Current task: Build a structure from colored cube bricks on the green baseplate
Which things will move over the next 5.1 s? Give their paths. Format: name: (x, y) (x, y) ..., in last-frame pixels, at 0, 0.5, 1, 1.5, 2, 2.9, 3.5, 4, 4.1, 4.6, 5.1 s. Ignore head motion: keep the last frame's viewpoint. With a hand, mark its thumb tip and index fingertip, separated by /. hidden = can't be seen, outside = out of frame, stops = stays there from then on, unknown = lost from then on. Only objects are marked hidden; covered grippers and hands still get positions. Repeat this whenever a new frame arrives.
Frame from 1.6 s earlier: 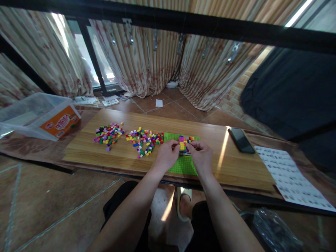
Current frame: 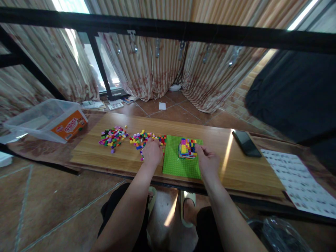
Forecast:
left hand: (160, 146)/(161, 146) (176, 145)/(178, 145) (189, 149)/(192, 148) (179, 147)/(182, 146) (181, 148)/(183, 148) (180, 148)/(183, 148) (180, 149)/(183, 149) (175, 146)/(178, 146) (169, 145)/(172, 144) (159, 153)/(162, 154) (163, 153)/(163, 156)
right hand: (197, 144)/(194, 148) (196, 145)/(193, 148) (191, 149)/(190, 148) (194, 150)/(193, 150) (189, 149)/(189, 150) (191, 150)/(190, 152) (191, 149)/(189, 151) (194, 148)/(192, 148) (199, 147)/(197, 146) stops

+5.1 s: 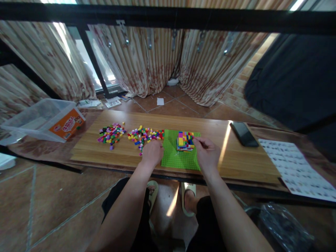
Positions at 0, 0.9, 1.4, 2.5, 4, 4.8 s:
red cube brick: hidden (183, 141) (175, 140) (178, 142) hidden hidden
left hand: (161, 147)/(162, 150) (185, 141)/(186, 139) (174, 139)/(175, 139) (177, 143)/(180, 143) (170, 142)/(173, 142) (135, 146)/(136, 143)
right hand: (195, 139)/(194, 140) (184, 144)/(182, 142) (193, 143)/(191, 143) (192, 142)/(191, 140) (187, 142)/(191, 137) (196, 140)/(194, 139)

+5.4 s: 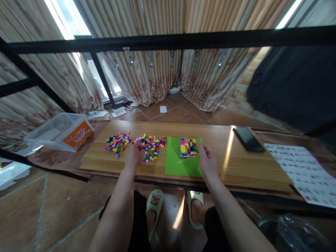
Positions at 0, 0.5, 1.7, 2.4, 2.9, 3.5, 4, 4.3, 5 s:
blue cube brick: hidden (186, 147) hidden hidden (203, 142) (199, 143) (193, 145) (190, 144) (190, 143)
left hand: (142, 151)/(143, 150) (187, 148)/(186, 147) (184, 146)/(182, 143) stops
right hand: (200, 145)/(196, 145) (190, 152)/(189, 145) (195, 148)/(191, 146) (195, 147)/(191, 145) (205, 144)/(204, 141) (202, 144)/(200, 144) (194, 145)/(193, 146) (192, 145)/(195, 144) (191, 143)/(195, 144)

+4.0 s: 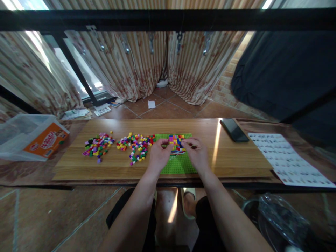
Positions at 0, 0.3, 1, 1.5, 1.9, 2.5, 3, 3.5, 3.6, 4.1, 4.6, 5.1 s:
left hand: (172, 144)/(171, 142) (172, 144)/(171, 142) (172, 144)/(171, 142) (168, 142)/(170, 142) (174, 144)/(175, 141) (138, 150)/(142, 145) (151, 154)/(153, 151) (171, 147)/(172, 143) (178, 148)/(179, 144) (185, 148)/(188, 142) (172, 144)/(174, 141) (171, 145)/(174, 142)
right hand: (182, 142)/(182, 142) (181, 141)/(184, 140) (179, 140)/(183, 140) (192, 136)/(189, 142) (191, 141)/(189, 144) (195, 141)/(193, 143) (194, 140)/(193, 142) (196, 138)/(195, 141) (191, 141)/(191, 141) (192, 143)/(193, 142) (189, 142)/(190, 142) (190, 142)/(190, 143)

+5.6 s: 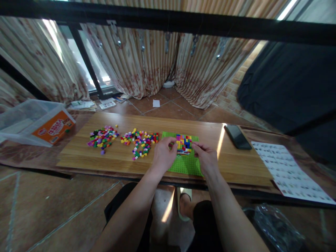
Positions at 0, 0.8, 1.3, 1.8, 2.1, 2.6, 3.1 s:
left hand: (175, 144)/(178, 142) (178, 147)/(180, 143) (158, 140)/(161, 138) (144, 145)/(146, 142) (153, 144)/(154, 141) (154, 145)/(155, 144) (151, 185)/(157, 180)
right hand: (192, 144)/(193, 144) (190, 143)/(193, 145) (199, 141)/(199, 145) (199, 141)/(199, 145) (198, 142)/(199, 145) (198, 142)/(198, 144) (212, 159)/(211, 161)

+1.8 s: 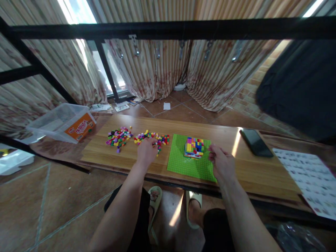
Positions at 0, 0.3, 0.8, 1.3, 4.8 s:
left hand: (155, 146)/(158, 143) (164, 146)/(165, 143) (165, 147)/(166, 146) (162, 184)/(168, 180) (122, 145)/(122, 141)
right hand: (212, 145)/(211, 148) (211, 145)/(211, 148) (210, 145)/(211, 147) (226, 164)/(225, 166) unknown

